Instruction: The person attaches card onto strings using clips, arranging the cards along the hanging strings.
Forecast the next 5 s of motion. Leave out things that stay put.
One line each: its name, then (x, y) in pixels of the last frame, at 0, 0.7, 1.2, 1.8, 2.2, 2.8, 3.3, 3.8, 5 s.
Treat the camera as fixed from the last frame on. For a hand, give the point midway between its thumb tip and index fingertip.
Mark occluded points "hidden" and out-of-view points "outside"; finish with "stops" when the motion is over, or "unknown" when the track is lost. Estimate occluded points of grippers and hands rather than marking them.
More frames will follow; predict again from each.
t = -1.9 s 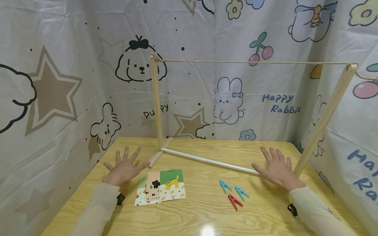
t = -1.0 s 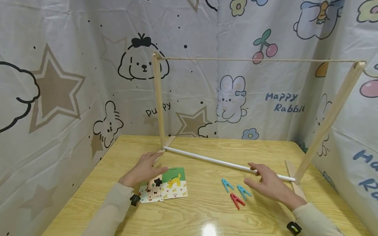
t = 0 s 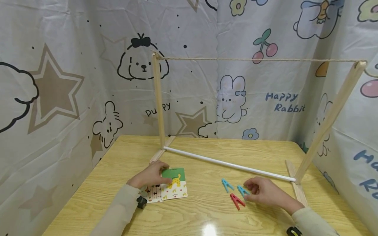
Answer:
green card with yellow cat: (174, 183) (175, 184) (174, 183) (174, 183) (173, 179) (173, 173) (175, 161) (177, 151) (182, 125)
blue clothespin: (243, 191) (243, 191) (243, 190) (243, 188) (242, 180) (238, 162) (234, 145) (230, 135) (222, 105)
left hand: (171, 171) (171, 175) (171, 175) (172, 173) (171, 168) (172, 161) (172, 149) (173, 141) (177, 119)
right hand: (242, 190) (242, 193) (243, 193) (244, 190) (241, 181) (239, 162) (235, 146) (232, 136) (225, 105)

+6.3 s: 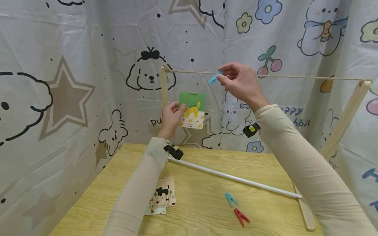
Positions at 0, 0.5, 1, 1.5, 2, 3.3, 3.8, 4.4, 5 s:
green card with yellow cat: (192, 110) (193, 106) (193, 104) (194, 103) (194, 101) (194, 98) (195, 96) stops
blue clothespin: (216, 78) (208, 67) (202, 66) (200, 69) (199, 71) (196, 75) (196, 73) stops
left hand: (186, 105) (186, 101) (186, 99) (187, 98) (187, 95) (187, 92) (184, 94) (177, 97) (171, 105)
right hand: (217, 76) (211, 64) (207, 62) (204, 64) (202, 65) (196, 67) (198, 63) (201, 65) (207, 82)

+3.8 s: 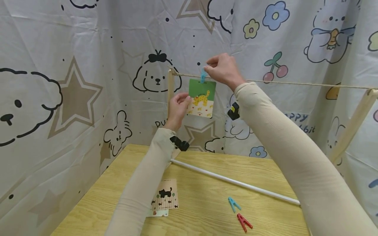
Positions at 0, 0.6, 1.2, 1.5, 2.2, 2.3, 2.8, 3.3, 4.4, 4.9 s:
left hand: (190, 96) (183, 100) (177, 107) (177, 114) (179, 131) (180, 135) (177, 153) (176, 166) (169, 176) (170, 181)
right hand: (205, 67) (209, 69) (215, 86) (221, 106) (235, 150) (237, 155) (237, 176) (235, 189) (239, 210) (242, 214)

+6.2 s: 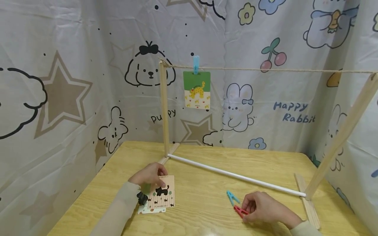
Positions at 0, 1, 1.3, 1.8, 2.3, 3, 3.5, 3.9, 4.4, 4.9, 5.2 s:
pink card with black cat: (162, 191) (162, 188) (162, 187) (162, 185) (164, 183) (167, 180) (168, 177) (169, 176) (171, 174) stops
red clothespin: (240, 211) (241, 208) (242, 201) (242, 198) (242, 197) (242, 196) (242, 194) (241, 192) (240, 190) stops
left hand: (167, 179) (166, 175) (166, 173) (166, 169) (167, 168) (168, 165) (169, 163) (170, 161) (172, 160) stops
right hand: (241, 213) (244, 209) (243, 203) (243, 199) (243, 199) (243, 197) (242, 194) (242, 191) (240, 187) stops

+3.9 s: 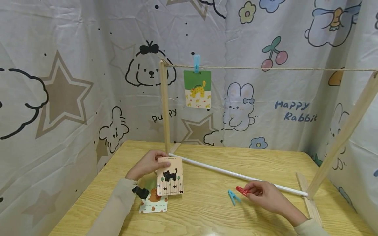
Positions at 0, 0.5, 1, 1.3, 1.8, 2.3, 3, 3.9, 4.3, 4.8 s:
pink card with black cat: (170, 176) (172, 174) (173, 174) (174, 173) (176, 171) (179, 168) (184, 158) (196, 150) (201, 149) (207, 144)
red clothespin: (243, 191) (242, 189) (241, 187) (241, 186) (239, 189) (240, 185) (239, 176) (240, 156) (240, 141) (243, 125)
left hand: (171, 161) (172, 160) (174, 159) (174, 159) (175, 158) (175, 156) (179, 148) (191, 139) (194, 138) (203, 133)
right hand: (243, 191) (241, 187) (242, 185) (243, 186) (241, 186) (242, 184) (241, 177) (242, 156) (242, 143) (246, 127)

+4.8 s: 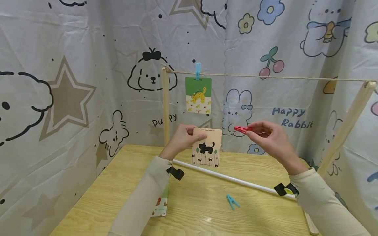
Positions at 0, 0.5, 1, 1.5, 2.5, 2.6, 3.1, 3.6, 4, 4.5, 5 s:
pink card with black cat: (207, 147) (213, 141) (220, 132) (227, 125) (235, 111) (235, 110) (234, 107) (232, 106) (231, 104) stops
red clothespin: (242, 130) (243, 116) (240, 101) (240, 85) (243, 68) (242, 67) (241, 67) (238, 69) (236, 73) stops
left hand: (203, 137) (207, 131) (213, 121) (221, 115) (226, 102) (226, 101) (226, 98) (226, 96) (226, 94) (226, 91) (227, 90)
right hand: (245, 131) (246, 117) (243, 101) (245, 81) (246, 62) (246, 61) (245, 60) (239, 62) (236, 67) stops

